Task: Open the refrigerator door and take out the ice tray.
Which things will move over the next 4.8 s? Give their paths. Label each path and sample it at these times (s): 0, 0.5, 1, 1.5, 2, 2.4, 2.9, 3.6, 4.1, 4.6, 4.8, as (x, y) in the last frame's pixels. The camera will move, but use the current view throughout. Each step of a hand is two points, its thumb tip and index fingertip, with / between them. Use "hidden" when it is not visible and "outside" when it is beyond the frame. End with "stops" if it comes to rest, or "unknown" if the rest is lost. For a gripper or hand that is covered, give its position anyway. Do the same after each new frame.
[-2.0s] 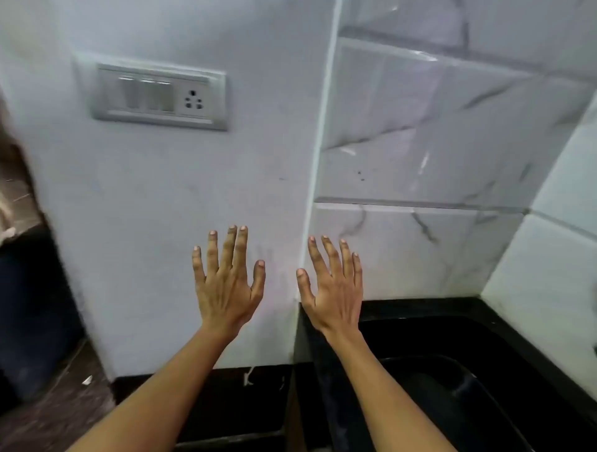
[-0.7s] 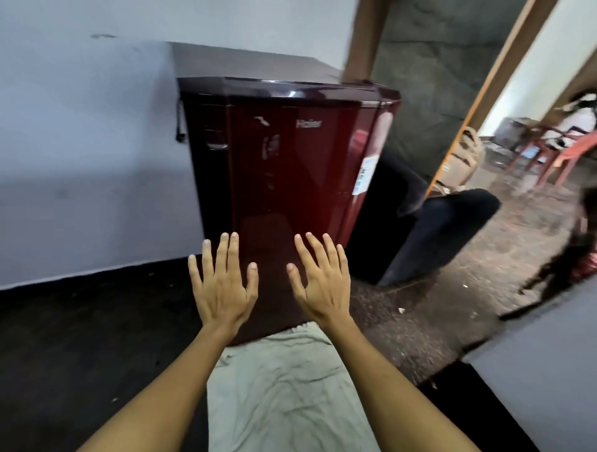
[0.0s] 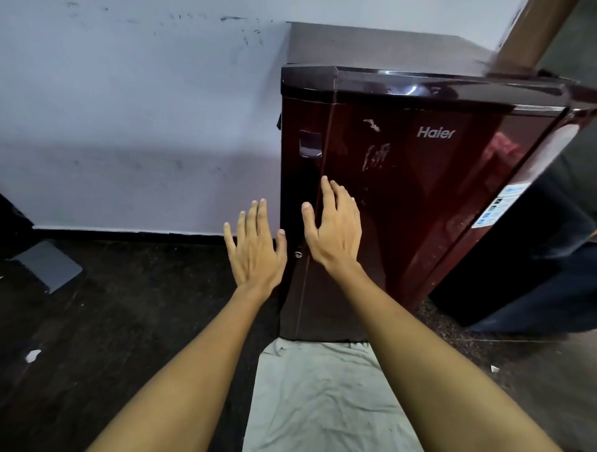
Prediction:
maroon refrigerator door: (396, 200) (392, 193) (390, 197) (392, 202) (406, 241) (420, 295) (494, 347) outside outside outside outside
left hand: (278, 230)/(260, 201) (308, 215)/(296, 193) (304, 207)/(299, 199) (307, 213)/(301, 204) (330, 290)/(330, 280) (363, 352)/(330, 309) (447, 430)/(430, 409) outside outside outside outside
right hand: (309, 203)/(327, 178) (315, 174)/(315, 168) (315, 174)/(319, 166) (319, 181)/(321, 175) (367, 252)/(363, 242) (456, 355)/(481, 327) outside outside outside outside outside

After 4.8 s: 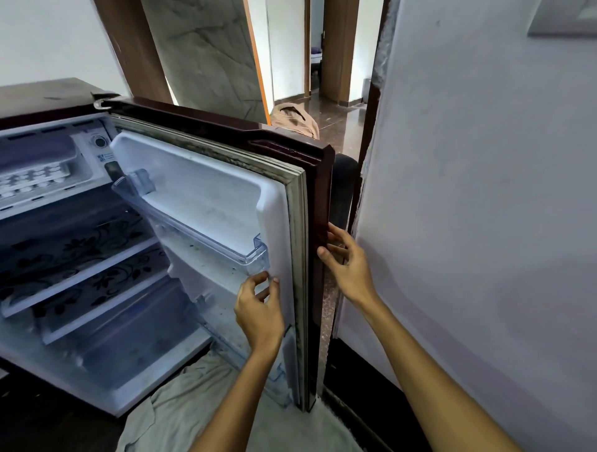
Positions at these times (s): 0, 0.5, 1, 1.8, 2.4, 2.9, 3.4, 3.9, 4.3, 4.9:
maroon refrigerator door: (233, 250) (223, 249) (275, 221) stops
white ice tray: (26, 179) (26, 179) (26, 179) (26, 179) (26, 179) (21, 182) (16, 187) (37, 216) (70, 263) (200, 353)
left hand: (272, 276)/(267, 273) (256, 300)/(252, 296) (134, 349)/(132, 348) outside outside outside outside outside (1, 286)/outside (133, 371)/(140, 322)
right hand: (318, 248)/(328, 222) (307, 268)/(314, 258) (182, 316)/(182, 313) (22, 202)/(20, 195) (49, 171)/(56, 160) (47, 168)/(67, 167) (41, 174)/(62, 170) (56, 205)/(60, 193) (96, 263)/(94, 240) (217, 413)/(259, 381)

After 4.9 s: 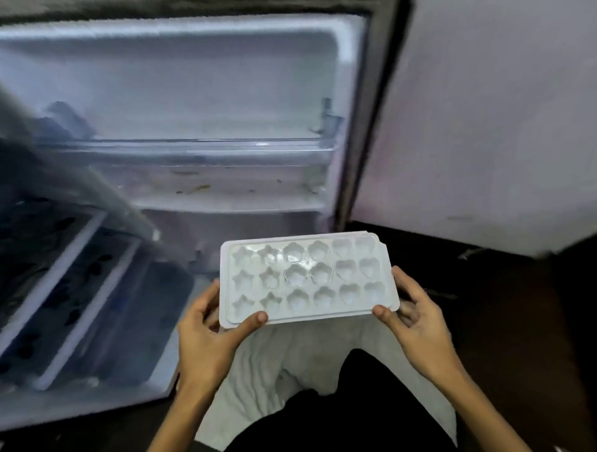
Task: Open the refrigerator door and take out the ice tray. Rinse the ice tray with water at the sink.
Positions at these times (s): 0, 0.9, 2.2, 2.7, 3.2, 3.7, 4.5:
white ice tray: (306, 277) outside outside outside outside outside outside
left hand: (267, 321)/(236, 277) outside outside outside outside outside outside
right hand: (372, 307)/(392, 265) outside outside unknown

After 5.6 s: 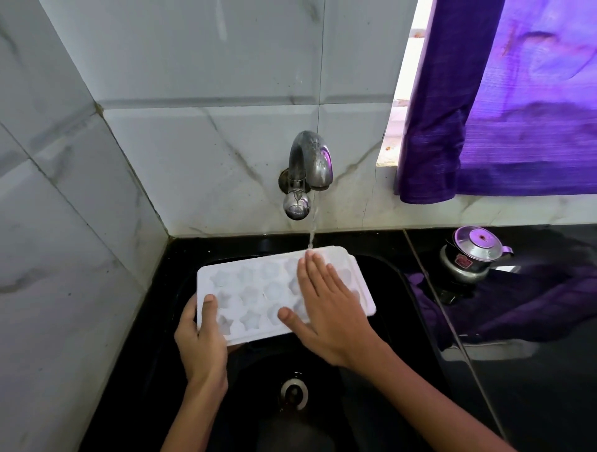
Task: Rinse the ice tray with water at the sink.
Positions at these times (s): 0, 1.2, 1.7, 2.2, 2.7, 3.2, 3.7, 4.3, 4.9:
white ice tray: (283, 294) (270, 289) (293, 287) (317, 279) (322, 282) (334, 278) (354, 277) (359, 273) (383, 270)
left hand: (208, 295)/(211, 285) (195, 301)/(193, 286) (216, 291)/(215, 279) (241, 282)/(240, 272) (245, 281)/(244, 273) (258, 277)/(262, 272) (281, 273)/(289, 276) (281, 278)/(291, 274) (301, 265)/(316, 264)
right hand: (280, 309)/(301, 254) (283, 301)/(291, 257) (297, 296)/(308, 251) (322, 275)/(334, 234) (307, 278)/(311, 239) (303, 283)/(307, 243) (297, 285)/(300, 246) (303, 296)/(303, 264) (312, 293)/(311, 269)

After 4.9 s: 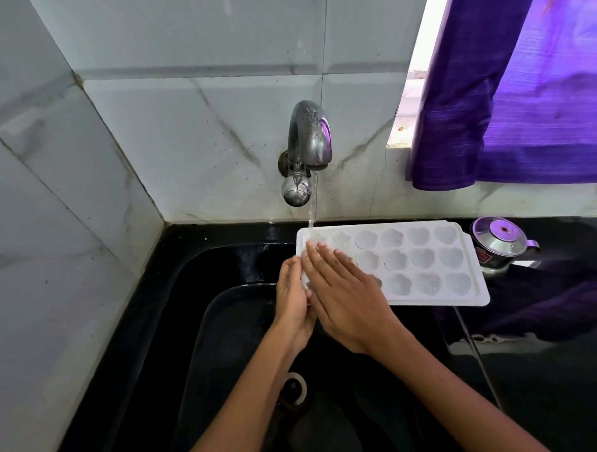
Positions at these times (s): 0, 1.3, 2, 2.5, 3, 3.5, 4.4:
white ice tray: (390, 264) (287, 278) (303, 272) (336, 263) (304, 264) (305, 280) (301, 404)
left hand: (300, 257)/(316, 256) (208, 278)/(225, 273) (226, 276)/(243, 274) (257, 263)/(275, 267) (228, 264)/(243, 263) (217, 285)/(235, 279) (192, 388)/(243, 390)
right hand: (310, 288)/(310, 261) (272, 297)/(281, 249) (305, 272)/(325, 227) (272, 295)/(265, 273) (319, 270)/(331, 230) (388, 264)/(379, 248) (384, 395)/(382, 394)

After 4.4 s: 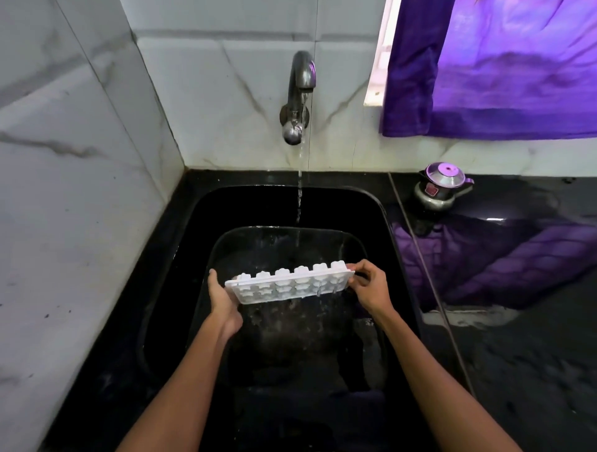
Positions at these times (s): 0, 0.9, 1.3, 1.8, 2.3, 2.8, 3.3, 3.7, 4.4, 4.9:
white ice tray: (291, 282) (290, 248) (291, 207) (300, 195) (308, 194) (318, 196) (342, 197) (345, 188) (300, 198) (278, 197)
left hand: (213, 265)/(249, 274) (238, 243)/(240, 236) (231, 199)/(229, 193) (241, 189)/(241, 182) (249, 187)/(248, 180) (259, 192)/(259, 185) (282, 186)/(282, 180) (289, 177)/(286, 176) (247, 188)/(243, 183) (222, 191)/(219, 188)
right hand: (352, 283)/(350, 275) (331, 222)/(329, 214) (294, 203)/(298, 179) (291, 194)/(293, 170) (294, 191)/(298, 167) (286, 191)/(295, 167) (290, 178)/(301, 156) (314, 192)/(317, 177) (278, 193)/(274, 177) (313, 179)/(325, 160)

